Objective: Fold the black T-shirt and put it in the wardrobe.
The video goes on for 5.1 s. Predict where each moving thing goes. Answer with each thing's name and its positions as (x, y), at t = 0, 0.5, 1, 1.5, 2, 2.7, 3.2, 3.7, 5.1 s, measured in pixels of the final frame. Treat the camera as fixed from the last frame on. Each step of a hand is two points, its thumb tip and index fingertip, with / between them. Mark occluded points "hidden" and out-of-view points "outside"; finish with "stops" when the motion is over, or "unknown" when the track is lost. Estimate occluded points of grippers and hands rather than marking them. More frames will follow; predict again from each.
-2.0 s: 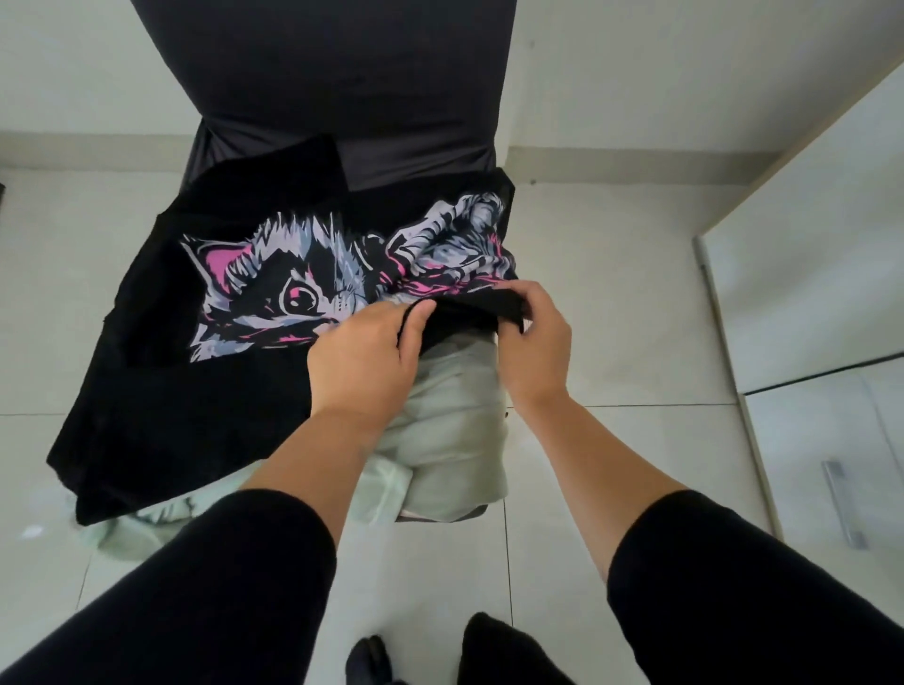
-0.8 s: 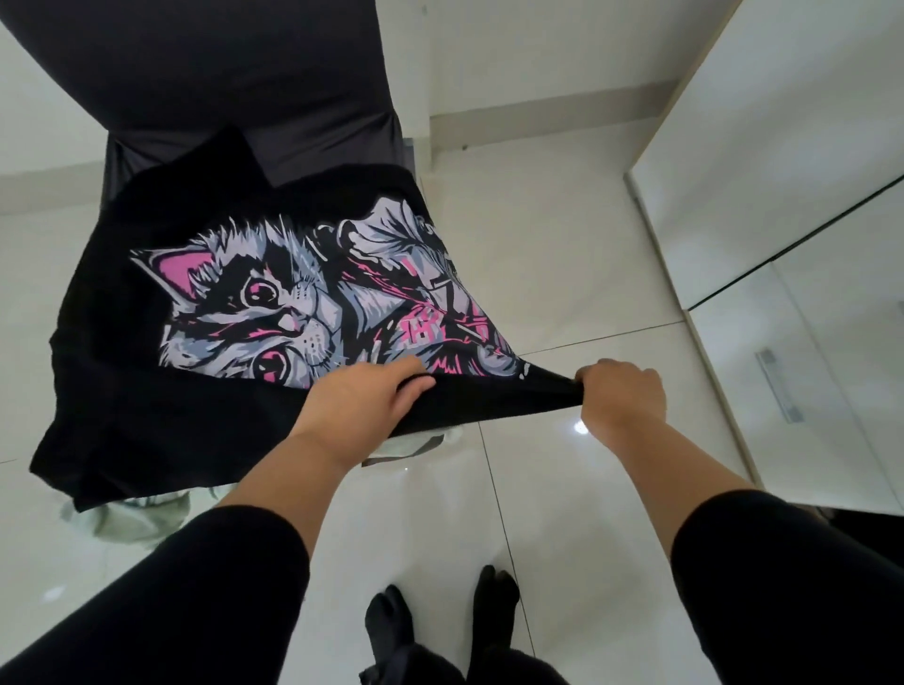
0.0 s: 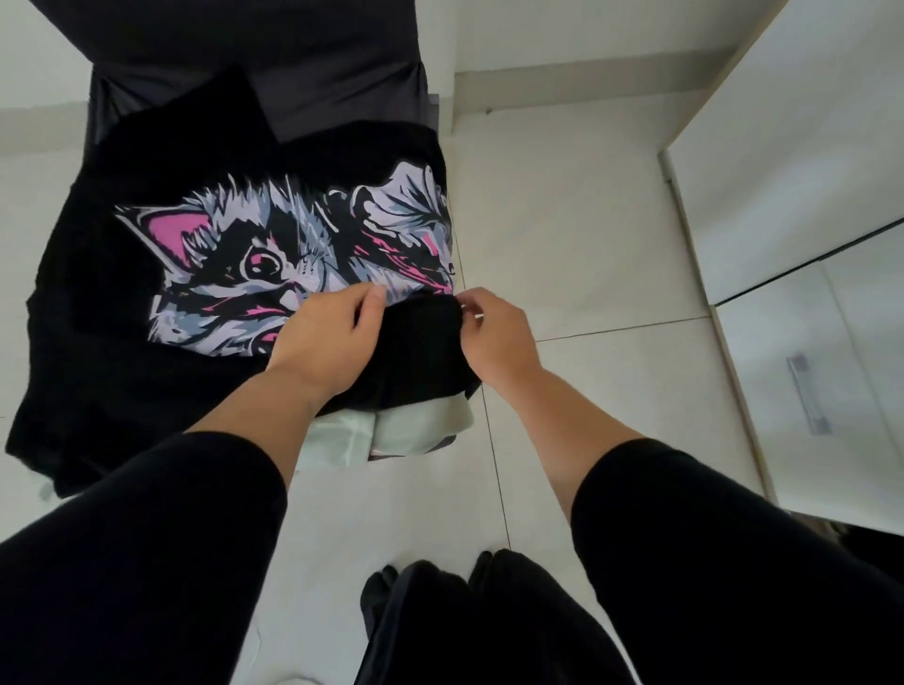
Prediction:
black T-shirt with cat print: (254, 275) (234, 290) (209, 285) (204, 282) (208, 300) (173, 316) (192, 295) (268, 268) (212, 323)
left hand: (380, 286)/(379, 317) (112, 379)/(135, 343) (118, 323)/(102, 323) (33, 352)/(63, 371) (71, 495)/(80, 490) (10, 482)/(25, 476) outside/(2, 304) (133, 140)/(123, 130) (57, 337)/(85, 371)
right hand: (475, 314)/(453, 297) (244, 344)/(274, 366) (216, 334)/(242, 346) (195, 339)/(190, 298) (147, 440)/(91, 368) (41, 494)/(60, 414) (195, 269)/(210, 261) (242, 120)/(266, 101) (174, 278)/(185, 286)

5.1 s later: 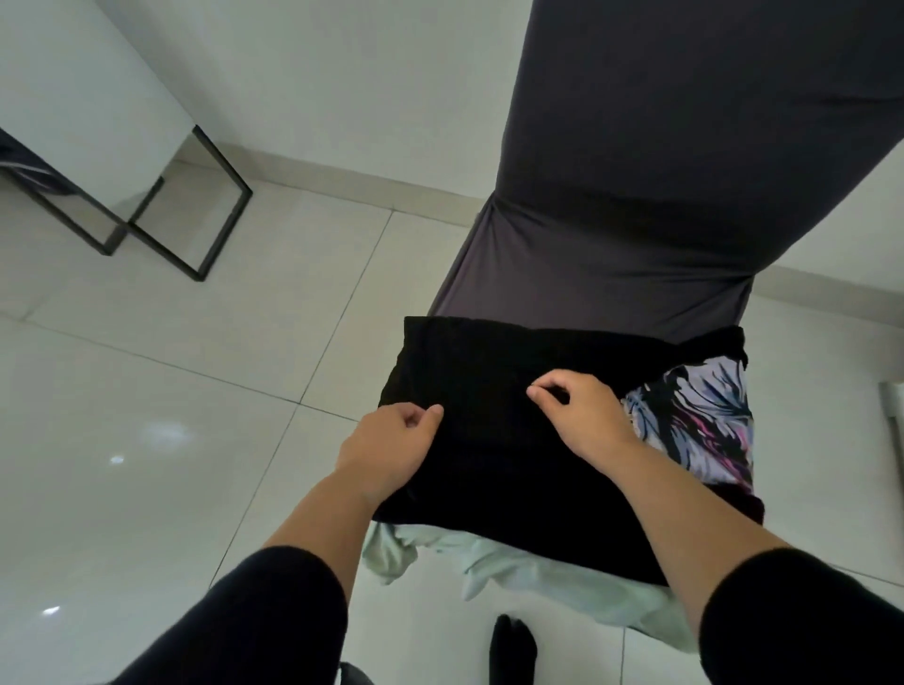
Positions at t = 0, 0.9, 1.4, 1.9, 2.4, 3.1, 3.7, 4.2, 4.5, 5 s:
black T-shirt with cat print: (551, 438) (553, 440) (532, 440) (559, 438) (559, 454) (565, 451) (552, 454) (549, 447) (548, 447) (556, 450)
left hand: (438, 401)/(436, 433) (428, 396)/(415, 376) (635, 388)/(628, 363) (623, 406)/(634, 383) (631, 438)/(638, 398) (419, 402)/(455, 374) (427, 371)/(420, 390) (416, 379)/(406, 383) (427, 392)/(404, 367) (386, 347)/(383, 359)
right hand: (528, 386)/(526, 392) (573, 368)/(566, 351) (692, 371)/(667, 354) (798, 398)/(777, 377) (763, 471)/(746, 437) (557, 427)/(533, 368) (541, 384)/(561, 405) (538, 370)/(542, 371) (542, 379)/(546, 386) (538, 386)/(538, 351)

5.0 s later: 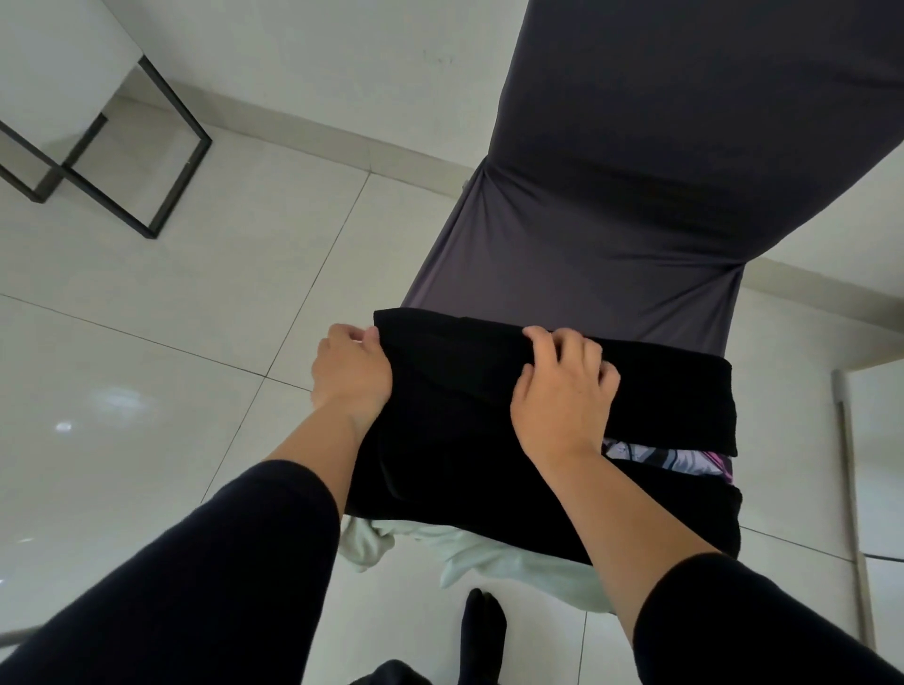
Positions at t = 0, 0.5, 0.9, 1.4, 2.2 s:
black T-shirt with cat print: (544, 438) (538, 422) (537, 398) (527, 415) (554, 405)
left hand: (366, 324)/(362, 336) (372, 269)/(371, 282) (360, 260)/(338, 252) (597, 378)/(604, 368) (716, 445)/(696, 440)
right hand: (529, 371)/(529, 334) (448, 362)/(448, 316) (438, 349)/(442, 307) (706, 429)/(698, 385) (734, 506)/(733, 467)

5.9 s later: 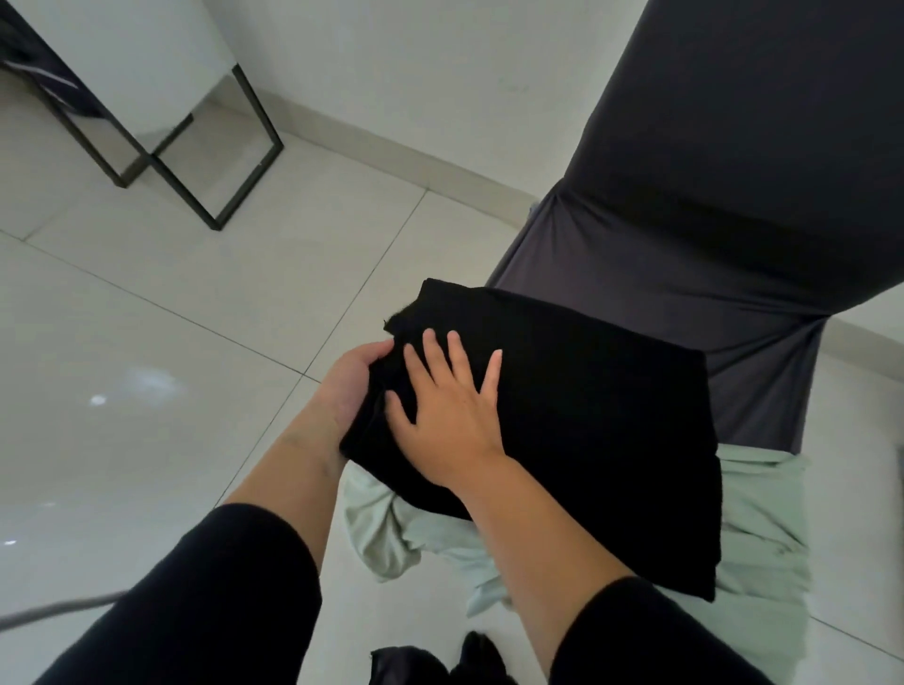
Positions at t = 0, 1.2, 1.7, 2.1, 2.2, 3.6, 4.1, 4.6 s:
black T-shirt with cat print: (551, 431) (546, 432) (517, 350) (593, 285) (613, 286) (626, 392) (611, 388) (610, 393)
left hand: (398, 339)/(425, 353) (566, 434)/(532, 382) unknown
right hand: (402, 380)/(406, 337) (673, 435)/(673, 440) (531, 307)/(506, 283) (894, 339)/(854, 312) (902, 337)/(872, 315) (489, 415)/(502, 358) (513, 408)/(503, 367) (708, 431)/(751, 412)

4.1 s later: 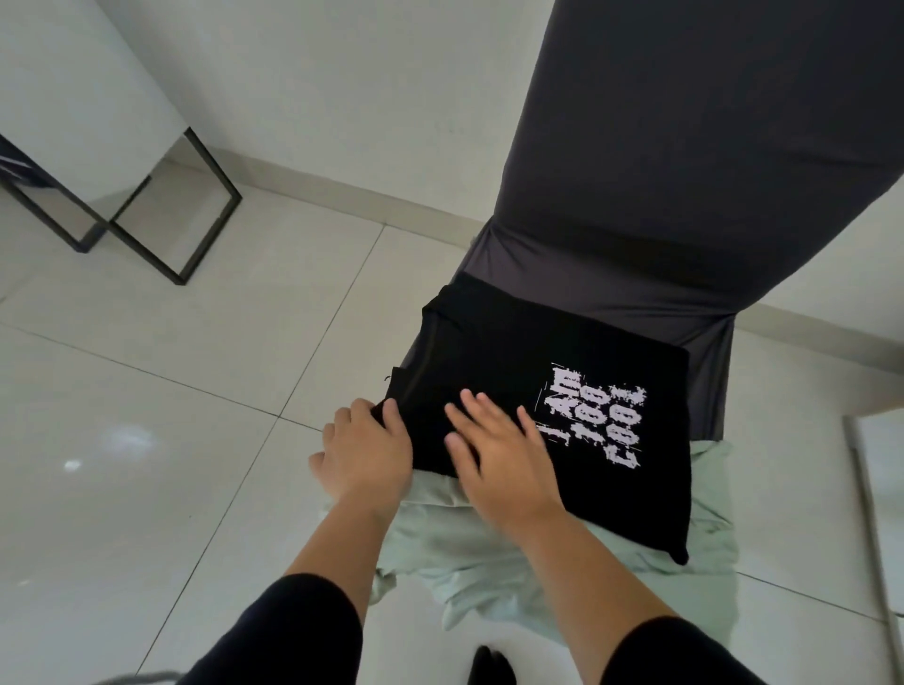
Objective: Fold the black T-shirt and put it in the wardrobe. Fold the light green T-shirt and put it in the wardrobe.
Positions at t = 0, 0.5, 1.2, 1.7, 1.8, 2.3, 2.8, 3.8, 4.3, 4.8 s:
black T-shirt with cat print: (544, 403) (548, 406) (590, 404) outside outside hidden hidden hidden hidden hidden
left hand: (383, 399)/(369, 407) (465, 369)/(414, 368) (505, 307)/(491, 304) outside outside unknown
right hand: (455, 432)/(449, 395) (638, 430)/(673, 408) (723, 389)/(699, 394) outside unknown

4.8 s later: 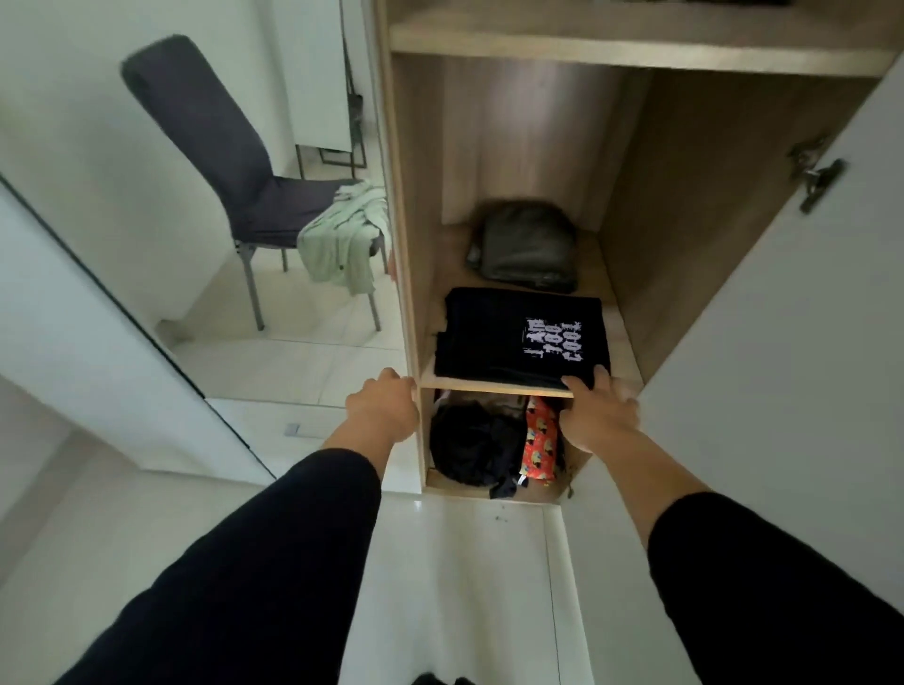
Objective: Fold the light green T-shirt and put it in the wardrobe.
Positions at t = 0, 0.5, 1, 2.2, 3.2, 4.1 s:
left hand: (410, 399)/(411, 383) outside/(171, 629) outside outside outside outside
right hand: (568, 410)/(567, 370) (420, 513)/(399, 472) outside outside outside outside

